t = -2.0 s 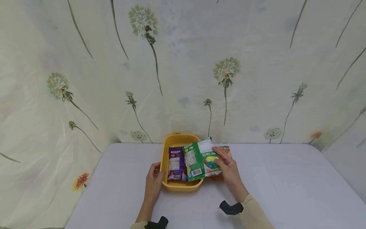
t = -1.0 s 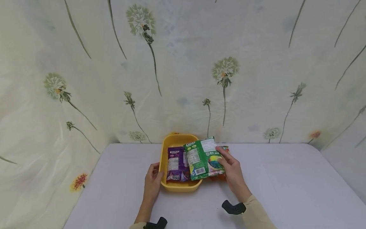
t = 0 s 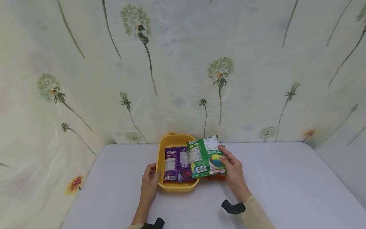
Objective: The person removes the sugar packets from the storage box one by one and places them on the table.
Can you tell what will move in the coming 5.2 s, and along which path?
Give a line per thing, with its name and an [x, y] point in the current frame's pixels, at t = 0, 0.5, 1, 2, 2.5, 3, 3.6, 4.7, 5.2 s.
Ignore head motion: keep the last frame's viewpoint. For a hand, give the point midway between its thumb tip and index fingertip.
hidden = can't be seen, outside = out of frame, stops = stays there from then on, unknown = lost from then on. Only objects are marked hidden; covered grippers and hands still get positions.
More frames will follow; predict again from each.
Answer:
green candy packet: [206, 156] [208, 157] [211, 157] [221, 157] [225, 157] [228, 158] [233, 159] [239, 161] [242, 161]
right hand: [225, 150] [227, 150] [230, 149] [240, 149] [244, 150] [247, 151] [251, 152] [258, 153] [262, 153]

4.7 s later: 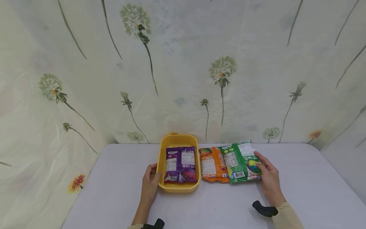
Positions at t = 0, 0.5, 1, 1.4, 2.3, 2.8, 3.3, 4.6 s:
green candy packet: [241, 162] [245, 162] [247, 163] [251, 162] [244, 162] [246, 163] [245, 162] [246, 165]
right hand: [261, 155] [265, 155] [267, 156] [270, 156] [265, 156] [267, 158] [265, 160] [270, 162]

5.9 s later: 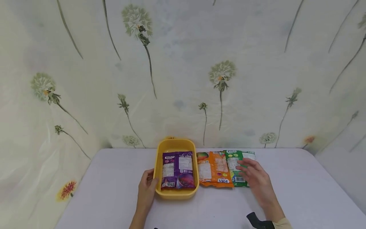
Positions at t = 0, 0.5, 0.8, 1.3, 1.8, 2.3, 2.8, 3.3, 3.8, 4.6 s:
right hand: [250, 161] [230, 163] [220, 159] [200, 161] [193, 162] [185, 167] [183, 170] [185, 166] stops

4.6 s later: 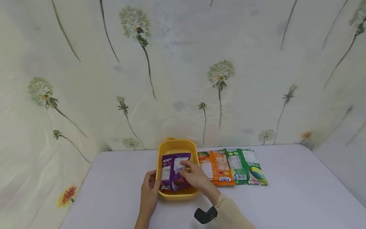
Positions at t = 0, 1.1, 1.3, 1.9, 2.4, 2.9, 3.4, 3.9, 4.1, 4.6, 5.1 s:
purple candy packet: [176, 172] [174, 170] [175, 170] [180, 170] [182, 170] [187, 170] [192, 170] [198, 169] [199, 169] [203, 169] [207, 169]
right hand: [187, 165] [185, 164] [187, 163] [195, 164] [196, 164] [202, 163] [207, 163] [213, 161] [214, 162] [219, 161] [222, 162]

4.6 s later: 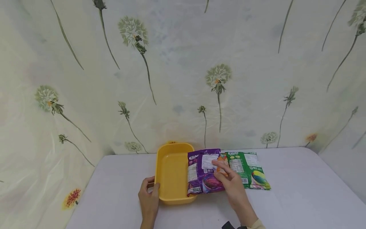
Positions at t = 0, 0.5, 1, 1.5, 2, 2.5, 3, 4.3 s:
purple candy packet: [204, 172] [207, 173] [213, 175] [216, 176] [218, 179] [219, 185] [219, 192] [220, 199]
right hand: [219, 164] [222, 165] [228, 167] [231, 167] [232, 170] [232, 174] [233, 182] [235, 190]

